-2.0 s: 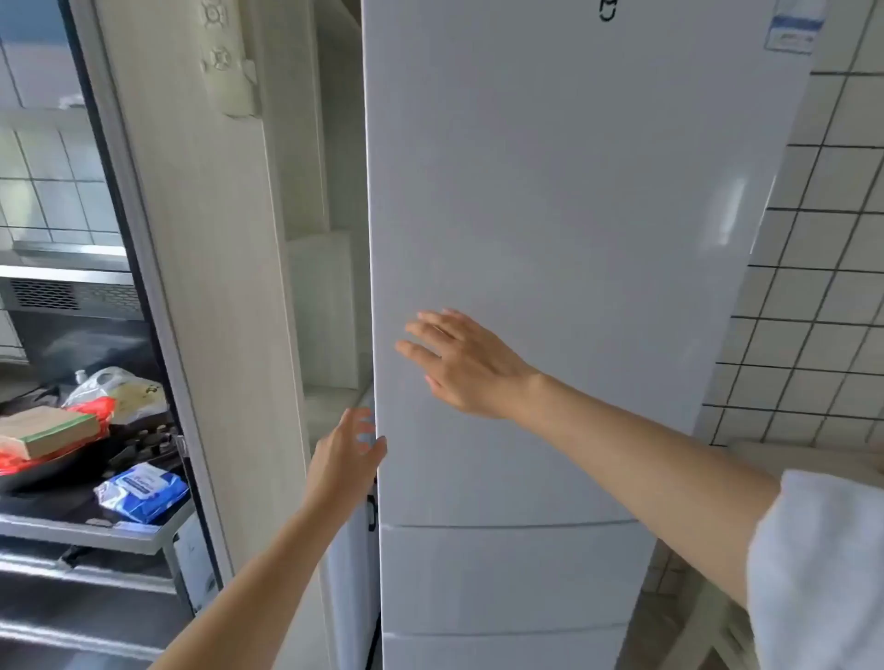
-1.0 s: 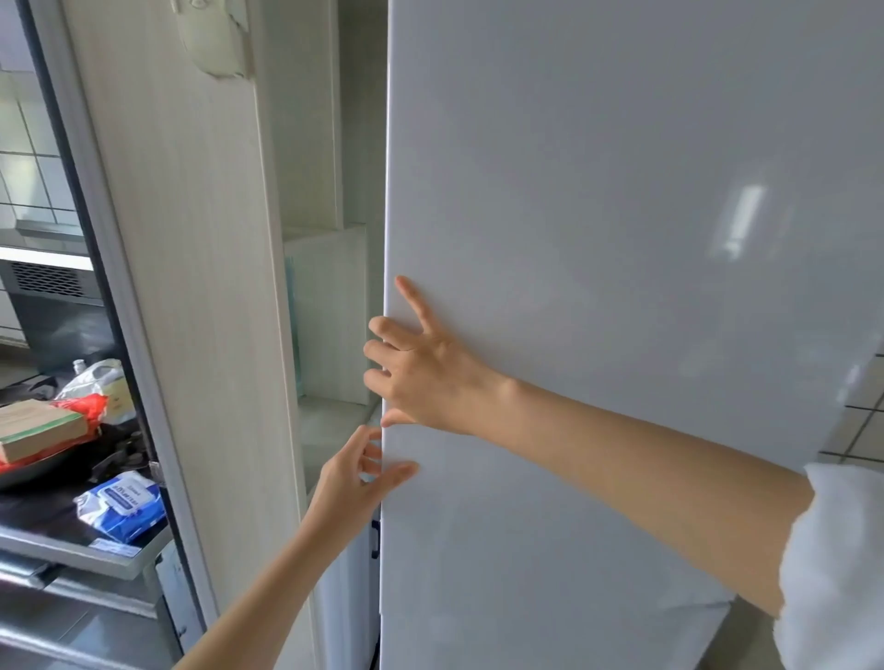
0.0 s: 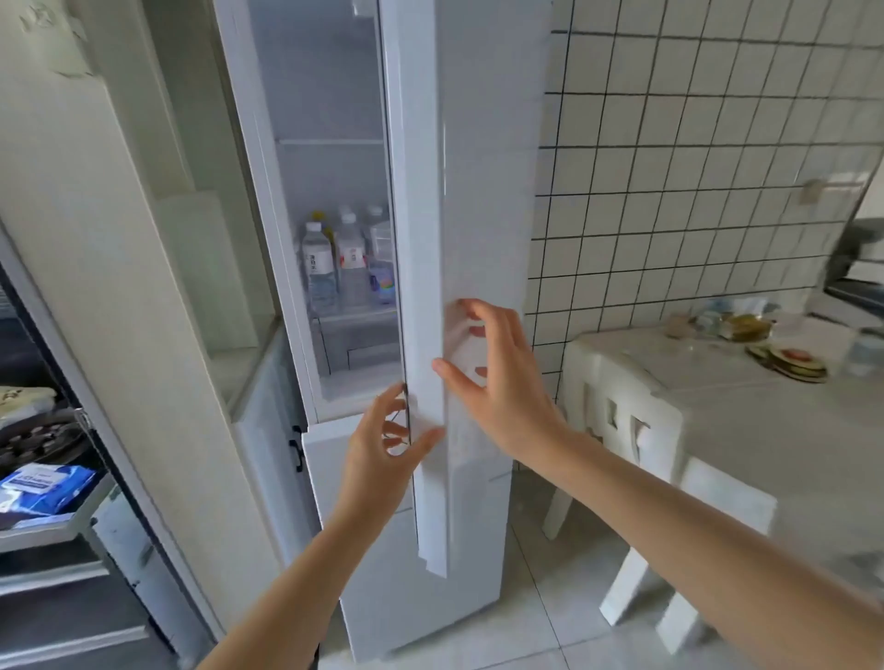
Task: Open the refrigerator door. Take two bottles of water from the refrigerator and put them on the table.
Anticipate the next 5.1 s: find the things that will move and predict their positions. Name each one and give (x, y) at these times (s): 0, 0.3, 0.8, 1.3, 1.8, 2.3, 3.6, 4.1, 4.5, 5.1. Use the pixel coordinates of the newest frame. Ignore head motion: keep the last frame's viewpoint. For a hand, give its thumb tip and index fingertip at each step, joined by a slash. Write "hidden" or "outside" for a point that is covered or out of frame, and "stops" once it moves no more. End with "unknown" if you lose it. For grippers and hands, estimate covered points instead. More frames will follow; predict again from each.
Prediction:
white refrigerator door: (467, 276) (510, 279) (595, 271) (624, 253) (505, 283) stops
white-capped bottle with black-lettered label: (319, 267) (319, 267) (319, 267) (319, 267) (319, 267) (319, 267) (321, 258) (323, 261) (326, 266) (382, 281)
white-capped bottle with red label: (351, 258) (351, 258) (351, 258) (351, 258) (351, 258) (351, 258) (355, 259) (353, 265) (357, 265) (425, 290)
left hand: (439, 433)/(411, 387) (552, 449)/(514, 388) (745, 441)/(718, 366) (801, 419)/(775, 349) (688, 421)/(686, 385) (480, 391)/(485, 369) (345, 273)/(312, 252) (340, 270)/(306, 251) (343, 275)/(313, 257) (400, 295)/(373, 266)
right hand: (434, 360)/(462, 305) (562, 370)/(587, 318) (759, 355)/(780, 312) (825, 342)/(859, 292) (787, 360)/(799, 297) (541, 342)/(542, 303) (353, 253)/(361, 231) (340, 255)/(357, 225) (341, 260)/(357, 231) (403, 279)/(427, 251)

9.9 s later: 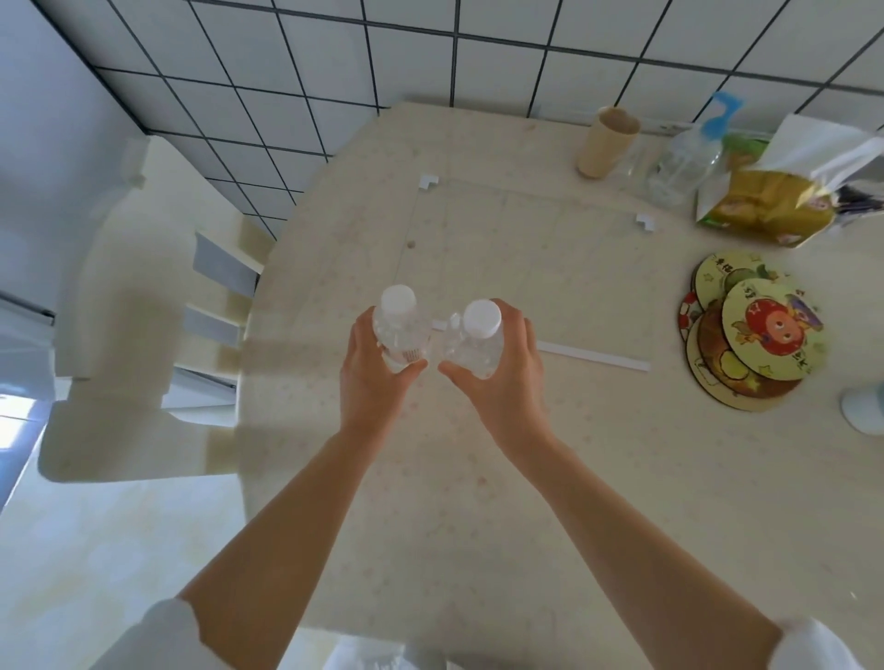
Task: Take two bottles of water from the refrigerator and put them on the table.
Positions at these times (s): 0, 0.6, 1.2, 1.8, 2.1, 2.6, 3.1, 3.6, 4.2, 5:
left hand: (430, 363)/(381, 312) (370, 397)/(365, 368) outside outside outside outside outside outside outside outside
right hand: (439, 367)/(481, 306) (483, 425)/(521, 383) outside/(465, 625) outside outside outside outside outside outside outside

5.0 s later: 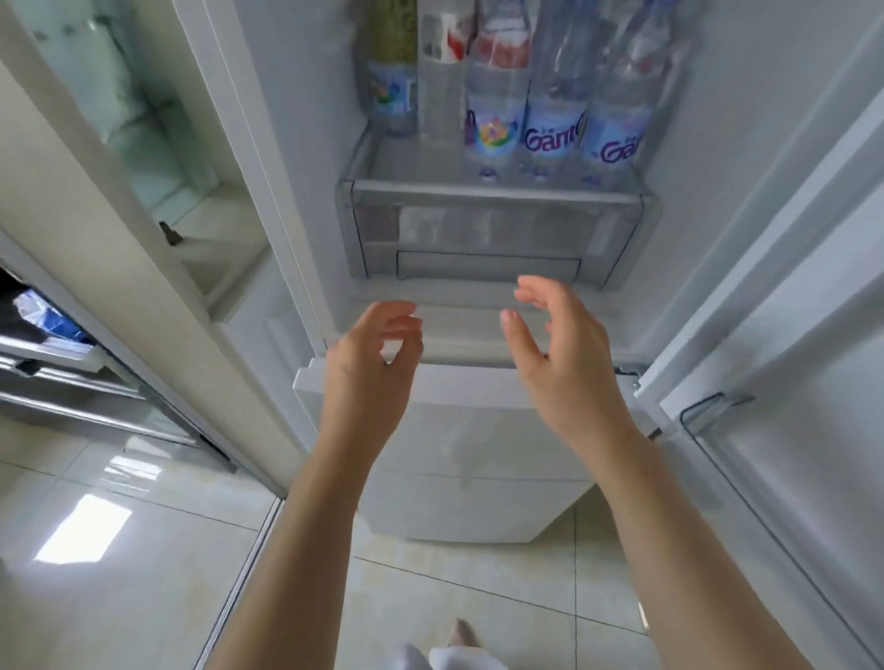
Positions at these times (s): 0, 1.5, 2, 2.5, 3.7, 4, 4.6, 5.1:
blue-capped bottle with colorful label: (497, 94) (486, 53) (473, 48) (446, 67) outside hidden hidden hidden
blue-capped Ganten bottle: (558, 90) (553, 44) (542, 44) (550, 73) outside hidden hidden hidden
left hand: (410, 331)/(416, 311) (507, 131)/(468, 74) (497, 126)/(452, 86) (481, 165)/(434, 119) outside outside unknown
right hand: (510, 312)/(519, 281) (524, 105)/(597, 73) (508, 111)/(569, 78) (502, 143)/(581, 108) outside unknown

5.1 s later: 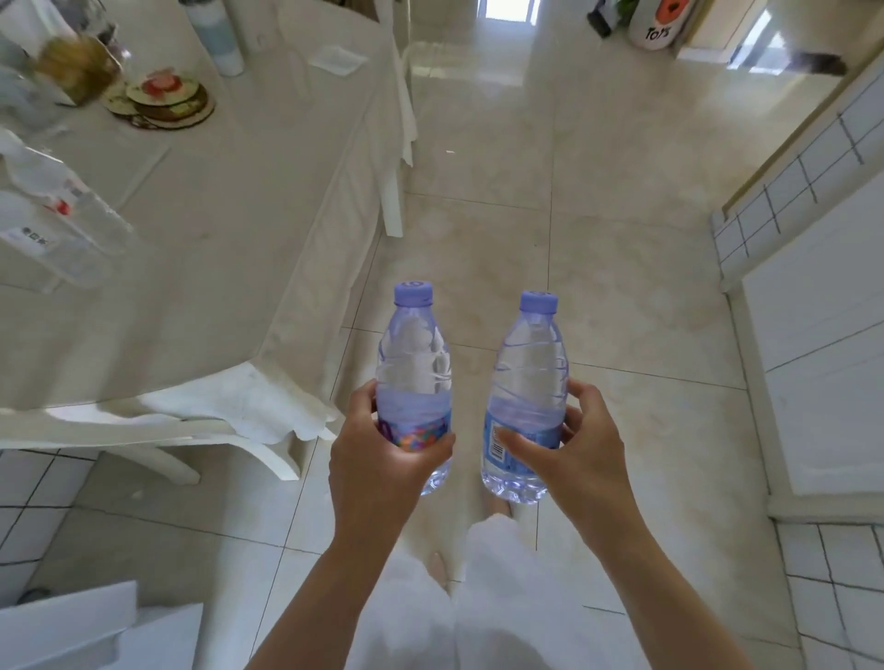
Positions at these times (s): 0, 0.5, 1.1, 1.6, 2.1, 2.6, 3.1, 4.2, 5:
blue-capped bottle with colorful label: (413, 387) (413, 154) (215, 79) (88, 32) (58, 45) (55, 77) (47, 66) (114, 109) hidden
blue-capped Ganten bottle: (525, 398) (483, 147) (274, 58) (154, 25) (80, 17) (73, 51) (93, 71) (141, 82) hidden
left hand: (459, 439)/(399, 396) (444, 266)/(386, 249) (294, 194)/(242, 189) (194, 142)/(145, 147) (150, 137)/(112, 153) (141, 162)/(107, 173) (136, 156)/(86, 159) (314, 274)/(301, 274) (544, 442)/(542, 454)
right hand: (494, 441)/(545, 384) (472, 246)/(486, 199) (306, 154)/(311, 116) (207, 120)/(210, 85) (149, 117)/(137, 87) (137, 142)/(122, 115) (154, 156)/(135, 128) (281, 223)/(270, 233) (471, 422)/(464, 443)

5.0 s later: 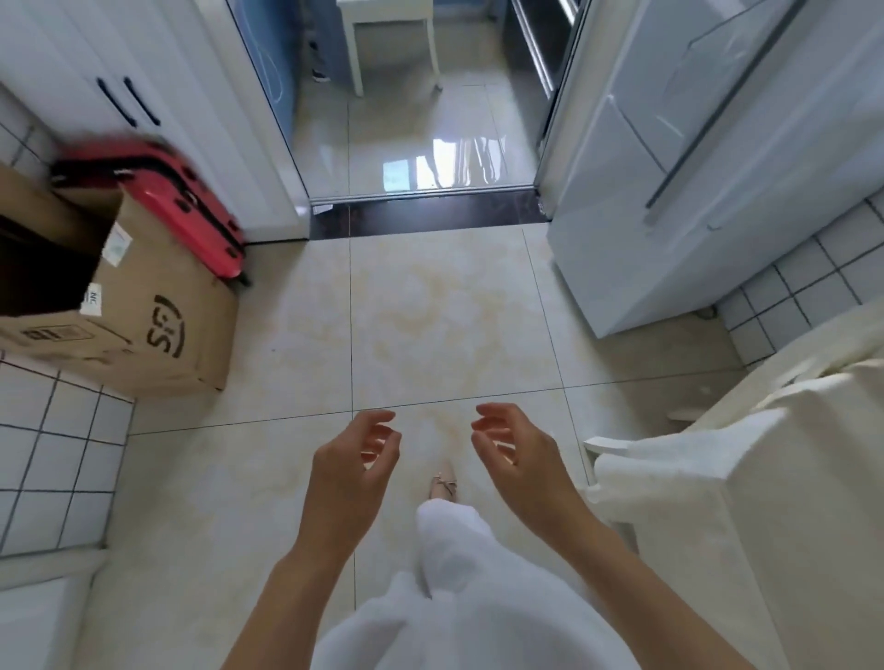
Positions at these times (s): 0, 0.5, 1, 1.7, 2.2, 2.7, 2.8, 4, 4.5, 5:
left hand: (395, 438)/(396, 422) (399, 255)/(401, 239) (403, 132)/(412, 119) (559, 14)/outside outside outside outside outside outside outside
right hand: (474, 431)/(475, 411) (450, 256)/(453, 239) (456, 124)/(464, 118) (608, 1)/(623, 4) outside outside outside outside outside outside

